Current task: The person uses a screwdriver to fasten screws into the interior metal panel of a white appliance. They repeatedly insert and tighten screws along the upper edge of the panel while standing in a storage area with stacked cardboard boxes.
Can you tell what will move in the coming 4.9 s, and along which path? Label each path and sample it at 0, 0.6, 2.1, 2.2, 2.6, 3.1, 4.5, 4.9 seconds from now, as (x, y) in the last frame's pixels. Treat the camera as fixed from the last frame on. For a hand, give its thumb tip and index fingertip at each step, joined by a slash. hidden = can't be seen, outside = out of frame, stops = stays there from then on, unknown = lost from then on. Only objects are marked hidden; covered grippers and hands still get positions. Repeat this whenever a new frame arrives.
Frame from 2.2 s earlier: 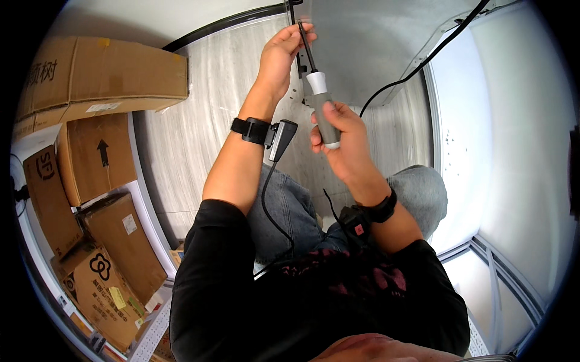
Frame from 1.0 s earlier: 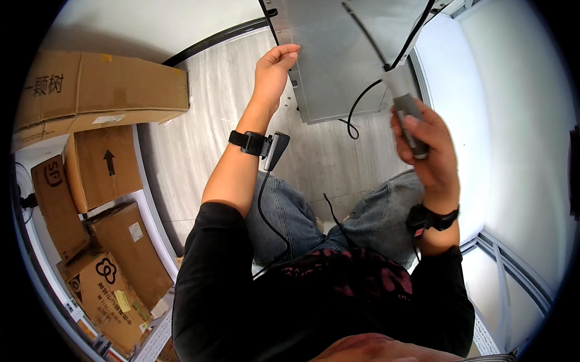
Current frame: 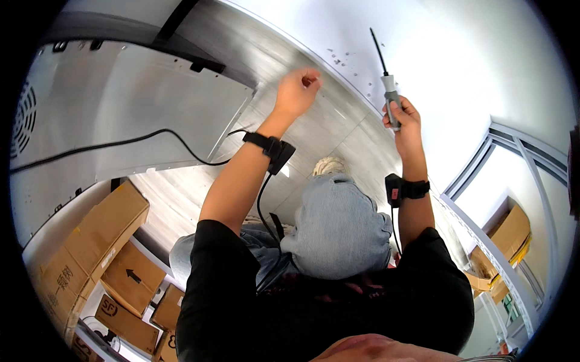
gray and white screwdriver: (390, 85) (377, 93) (274, 77) (273, 77) (247, 70) (232, 68) (239, 90) (226, 85)
small metal screw: hidden (331, 57) (224, 88) (224, 87) (215, 79) (205, 74) (197, 56) (188, 49)
left hand: (319, 82)/(317, 76) (327, 54)/(328, 49) (220, 88)/(223, 86) (219, 86)/(223, 85) (212, 79)/(216, 79) (199, 74)/(203, 72) (194, 56)/(203, 53) (185, 52)/(194, 47)
right hand: (392, 102)/(388, 99) (380, 110)/(379, 105) (305, 86)/(289, 69) (304, 84)/(287, 67) (289, 74)/(264, 60) (268, 70)/(249, 56) (253, 111)/(261, 98) (238, 107)/(246, 94)

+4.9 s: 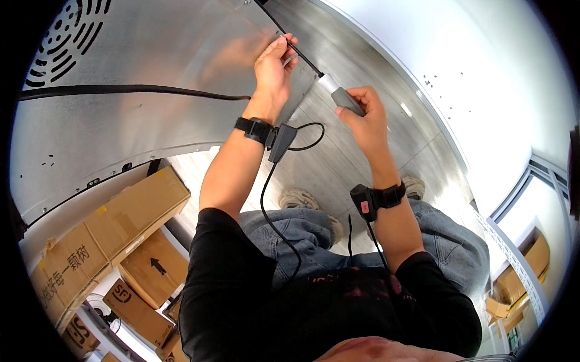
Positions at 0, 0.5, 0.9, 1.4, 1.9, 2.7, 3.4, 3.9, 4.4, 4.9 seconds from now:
gray and white screwdriver: (329, 83) (328, 80) (328, 77) (330, 75) (332, 71) (330, 70) (331, 70) (327, 74) stops
right hand: (339, 108)/(348, 97) (337, 104)/(347, 90) (340, 100)/(349, 86) (343, 95)/(357, 84) (350, 98)/(364, 91) (355, 96)/(370, 89) (358, 94)/(369, 89) (356, 94)/(365, 89) (347, 96)/(366, 88) (348, 94)/(356, 92)

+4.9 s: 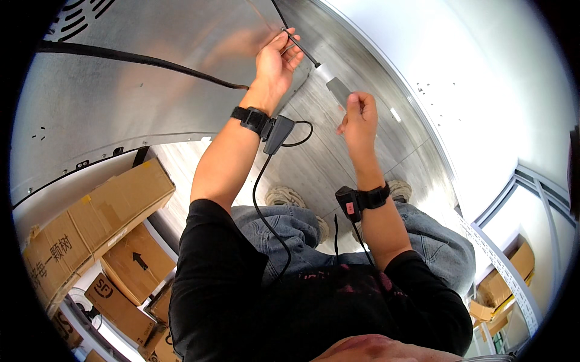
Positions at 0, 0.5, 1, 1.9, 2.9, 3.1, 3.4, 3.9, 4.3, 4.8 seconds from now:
gray and white screwdriver: (325, 73) (328, 73) (329, 71) (324, 71) (325, 70) (329, 70) (325, 73) (332, 75) (333, 77) (391, 104)
left hand: (283, 34)/(293, 31) (283, 34)/(294, 31) (283, 34)/(294, 31) (282, 34)/(293, 31) (282, 34)/(293, 31) (284, 34)/(294, 30) (283, 34)/(293, 30) (280, 34)/(291, 30) (282, 37)/(292, 33) (373, 67)/(374, 65)
right hand: (346, 94)/(353, 93) (347, 93)/(357, 89) (355, 90)/(362, 90) (344, 95)/(347, 98) (348, 93)/(350, 96) (353, 87)/(352, 93) (340, 94)/(350, 95) (362, 92)/(354, 101) (357, 99)/(345, 95) (399, 126)/(396, 121)

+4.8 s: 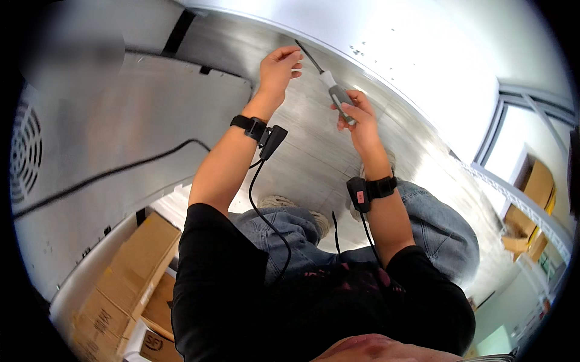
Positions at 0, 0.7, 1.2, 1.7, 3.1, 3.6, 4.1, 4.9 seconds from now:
gray and white screwdriver: (329, 81) (383, 105) (344, 89) (312, 88) (214, 186) (210, 193) (205, 194) (204, 197)
small metal screw: hidden (350, 49) (306, 43) (250, 51) (176, 170) (171, 167) (165, 171) (165, 172)
left hand: (297, 52)/(299, 49) (348, 48)/(348, 45) (303, 42)/(307, 43) (242, 49)/(250, 49) (174, 173)/(175, 169) (170, 169)/(172, 165) (164, 172)/(170, 168) (163, 174)/(171, 170)
right hand: (346, 100)/(342, 95) (384, 124)/(388, 123) (355, 111)/(360, 104) (331, 110)/(335, 96) (233, 196)/(232, 183) (228, 207)/(228, 193) (223, 210)/(223, 194) (221, 212)/(221, 197)

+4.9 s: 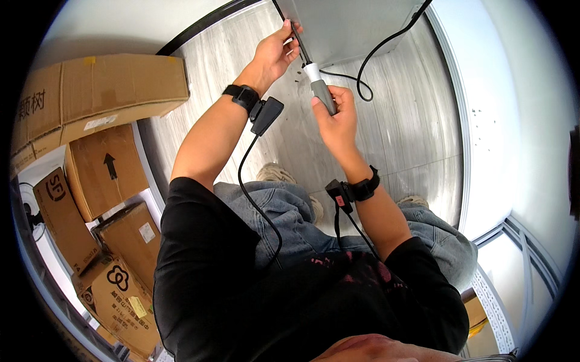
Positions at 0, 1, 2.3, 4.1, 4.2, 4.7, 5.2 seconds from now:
right hand: (314, 101)/(326, 90) (327, 94)/(332, 91) (331, 88)/(331, 91) (323, 83)/(322, 86) (319, 83)/(321, 86) (318, 82)/(317, 87) (335, 85)/(313, 89)

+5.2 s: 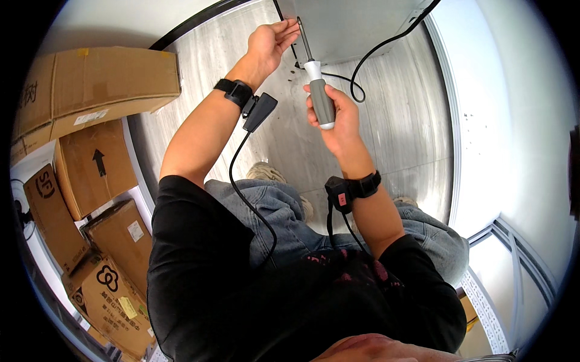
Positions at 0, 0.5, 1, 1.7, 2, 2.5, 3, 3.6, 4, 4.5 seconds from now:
gray and white screwdriver: (314, 71) (354, 75) (492, 113) (479, 161) (478, 159) (459, 126) (429, 103) (439, 92) (437, 89) (407, 84)
small metal screw: hidden hidden hidden hidden (455, 110) (434, 91) (391, 67) (392, 61) (397, 57) (392, 42)
left hand: (282, 22)/(294, 21) (288, 34)/(298, 34) (422, 77)/(423, 82) (455, 112)/(455, 105) (455, 112)/(454, 108) (432, 87)/(433, 87) (385, 63)/(391, 66) (391, 55)/(392, 60) (397, 52)/(396, 56) (391, 37)/(396, 42)
right hand: (330, 85)/(308, 89) (373, 86)/(363, 91) (511, 126)/(501, 121) (482, 173)/(476, 170) (480, 171)/(475, 167) (463, 140)/(460, 135) (438, 117)/(435, 108) (449, 108)/(450, 100) (445, 104)/(448, 97) (411, 99)/(410, 94)

